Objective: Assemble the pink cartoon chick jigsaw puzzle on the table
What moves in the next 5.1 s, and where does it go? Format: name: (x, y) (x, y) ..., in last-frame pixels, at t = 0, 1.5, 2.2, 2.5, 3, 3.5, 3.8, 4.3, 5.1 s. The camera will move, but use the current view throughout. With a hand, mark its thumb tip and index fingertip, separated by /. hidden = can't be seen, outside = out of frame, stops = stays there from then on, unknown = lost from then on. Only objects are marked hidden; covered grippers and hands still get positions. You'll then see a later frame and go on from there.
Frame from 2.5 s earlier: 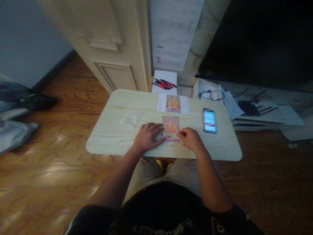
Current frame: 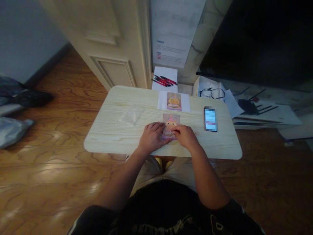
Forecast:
small pink jigsaw piece: hidden hidden hidden hidden hidden hidden (188, 134) (185, 140) (181, 129)
left hand: (171, 140)/(168, 127) (168, 140)/(169, 134) (168, 140)/(169, 134) (168, 138)/(165, 136) (169, 139)/(167, 132) (170, 139)/(167, 130) (170, 140)/(168, 129) (182, 147)/(181, 132) (177, 140)/(174, 128)
right hand: (174, 132)/(170, 131) (176, 131)/(176, 132) (178, 131)/(179, 132) (182, 134)/(181, 134) (182, 134)/(180, 132) (186, 135)/(183, 134) (189, 136)/(186, 133) (187, 143)/(186, 140) (184, 131)/(180, 129)

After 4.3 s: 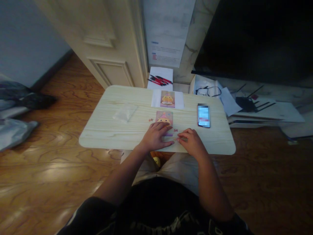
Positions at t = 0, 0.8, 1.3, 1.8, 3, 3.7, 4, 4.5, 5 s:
small pink jigsaw piece: (178, 136) (174, 125) (172, 128) (172, 129) (173, 128) (172, 125) stops
left hand: (173, 142)/(173, 128) (168, 136)/(166, 125) (168, 135)/(165, 125) (168, 135)/(165, 125) (168, 136)/(168, 125) (168, 138)/(170, 125) stops
right hand: (179, 139)/(178, 136) (177, 127)/(173, 126) (174, 129)/(171, 129) (173, 130)/(172, 129) (175, 129)/(174, 128) (172, 125)/(173, 128) (172, 124)/(173, 127) (173, 125)/(171, 125) (177, 126)/(171, 122)

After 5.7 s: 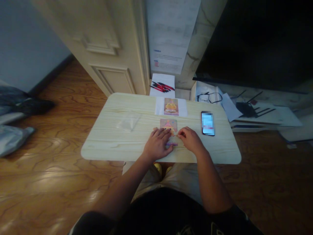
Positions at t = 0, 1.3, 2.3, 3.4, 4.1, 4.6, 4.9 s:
left hand: (173, 146)/(174, 134) (173, 145)/(174, 134) (170, 145)/(171, 143) (156, 137)/(160, 132) (157, 136)/(159, 132) (157, 138)/(154, 124) (171, 147)/(171, 131)
right hand: (179, 135)/(179, 136) (177, 131)/(179, 132) (183, 134)/(180, 132) (186, 136)/(184, 135) (178, 138)/(176, 137) (185, 139)/(183, 135) (195, 140)/(194, 135)

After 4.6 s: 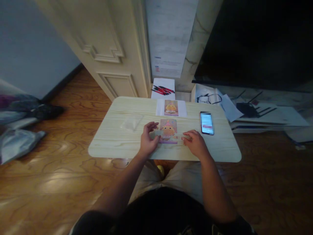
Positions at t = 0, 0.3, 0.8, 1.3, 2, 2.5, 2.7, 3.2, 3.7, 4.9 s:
small pink patterned jigsaw piece: hidden (194, 137) (197, 138) (192, 142) (163, 130) (161, 131) (161, 130) (162, 131) hidden hidden
left hand: (158, 137)/(155, 123) (171, 145)/(170, 130) (177, 145)/(177, 133) (166, 140)/(164, 129) (157, 137)/(158, 129) (156, 137)/(158, 130) (157, 137)/(159, 130) (159, 137)/(159, 130) (159, 137)/(160, 132) (155, 130)/(156, 128)
right hand: (184, 138)/(183, 134) (194, 139)/(193, 134) (198, 140)/(195, 136) (193, 144)/(192, 143) (165, 132)/(162, 131) (163, 132)/(160, 133) (163, 131)/(161, 132) (164, 132)/(162, 133) (168, 129)/(165, 129) (195, 134)/(193, 133)

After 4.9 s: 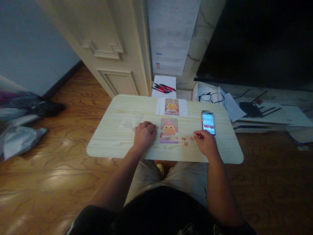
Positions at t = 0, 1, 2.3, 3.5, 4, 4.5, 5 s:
small reddish-pink jigsaw piece: (192, 138) (190, 138) (167, 133) hidden hidden hidden hidden
left hand: (155, 130)/(156, 128) (167, 140)/(165, 130) (163, 136)/(163, 133) (159, 132)/(160, 131) (157, 133)/(158, 131) (167, 140)/(164, 128) (167, 140)/(165, 127)
right hand: (196, 135)/(194, 133) (190, 138)/(188, 134) (168, 133)/(169, 132) (180, 131)/(179, 130) (182, 133)/(181, 132) (179, 140)/(176, 137) (178, 142)/(177, 139)

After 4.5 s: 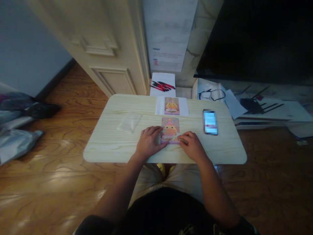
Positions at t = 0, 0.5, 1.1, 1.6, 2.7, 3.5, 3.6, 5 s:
small pink jigsaw piece: hidden hidden hidden hidden hidden (188, 144) (188, 144) (180, 131)
left hand: (168, 141)/(165, 129) (168, 142)/(165, 128) (168, 141)/(167, 131) (170, 139)/(169, 125) (167, 144)/(164, 131) (166, 144)/(167, 136) (166, 145)/(168, 138) (166, 148)/(171, 140)
right hand: (181, 141)/(177, 138) (179, 144)/(178, 140) (178, 143)/(175, 138) (172, 130)/(169, 121) (180, 144)/(181, 132) (188, 145)/(187, 145) (188, 144)/(187, 144) (181, 132)/(180, 133)

